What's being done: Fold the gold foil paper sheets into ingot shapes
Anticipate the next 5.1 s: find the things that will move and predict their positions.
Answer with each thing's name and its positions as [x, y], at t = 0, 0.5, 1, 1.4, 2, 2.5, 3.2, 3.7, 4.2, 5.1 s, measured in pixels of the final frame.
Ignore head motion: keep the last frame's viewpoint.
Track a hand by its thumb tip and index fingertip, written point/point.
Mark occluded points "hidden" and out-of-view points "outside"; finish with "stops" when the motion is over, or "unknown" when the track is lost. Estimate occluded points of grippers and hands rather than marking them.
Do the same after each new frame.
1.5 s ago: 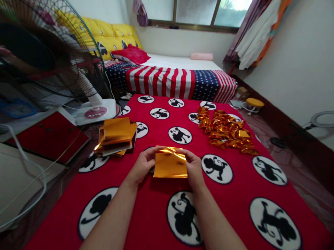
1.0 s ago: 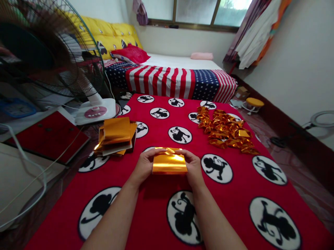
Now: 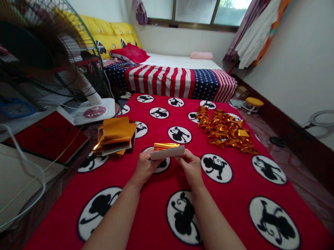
gold foil paper sheet: [168, 151] [167, 163] [167, 163] [167, 163] [167, 158] [168, 159] stops
left hand: [165, 158]/[166, 154] [158, 158]/[165, 150] [158, 157]/[162, 149] [163, 159]/[165, 153] [164, 156]/[165, 155] [165, 158]/[167, 156] [165, 157]/[166, 156] [166, 158]/[167, 158] [165, 157]/[166, 159] [161, 154]/[161, 155]
right hand: [177, 156]/[175, 155] [176, 159]/[175, 153] [175, 159]/[174, 153] [173, 160]/[174, 154] [175, 157]/[175, 157] [177, 156]/[178, 155] [177, 157]/[179, 156] [177, 156]/[178, 156] [178, 155]/[184, 146] [180, 154]/[186, 147]

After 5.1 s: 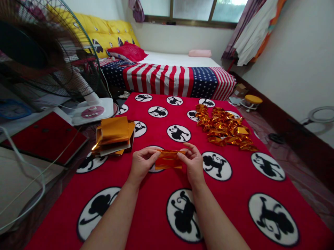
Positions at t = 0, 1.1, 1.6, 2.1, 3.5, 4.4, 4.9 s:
right hand: [179, 153]/[185, 145] [180, 152]/[182, 157] [178, 153]/[181, 149] [181, 152]/[181, 153] [182, 151]/[185, 155] [181, 152]/[184, 155] [180, 153]/[189, 153]

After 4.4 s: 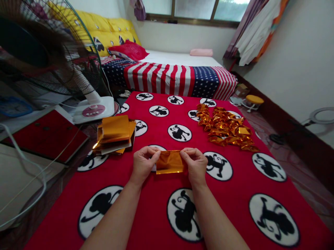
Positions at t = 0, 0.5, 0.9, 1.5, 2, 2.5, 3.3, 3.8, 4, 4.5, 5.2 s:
gold foil paper sheet: [170, 162] [169, 163] [169, 164] [170, 164] [170, 166] [171, 167] [169, 165] [169, 169] stops
left hand: [160, 152]/[156, 157] [159, 153]/[161, 156] [164, 155]/[162, 157] [167, 155]/[167, 157] [167, 156]/[167, 160] [168, 158]/[166, 155] [163, 154]/[162, 157] [168, 159]/[168, 160] [169, 159]/[167, 160] [167, 158]/[166, 161] [170, 162]/[168, 162]
right hand: [182, 151]/[185, 155] [181, 152]/[190, 152] [179, 153]/[188, 153] [179, 154]/[187, 154] [172, 158]/[175, 153] [176, 156]/[177, 158] [176, 155]/[177, 158] [173, 157]/[174, 160] [172, 157]/[174, 160] [172, 158]/[174, 156] [171, 160]/[174, 162]

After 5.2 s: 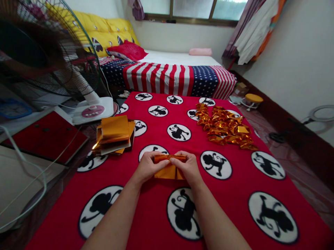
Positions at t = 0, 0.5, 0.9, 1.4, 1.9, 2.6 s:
left hand: [169, 162]/[167, 162] [168, 163]/[169, 161] [164, 160]/[164, 161] [159, 160]/[157, 167] [167, 160]/[165, 162] [165, 158]/[165, 159]

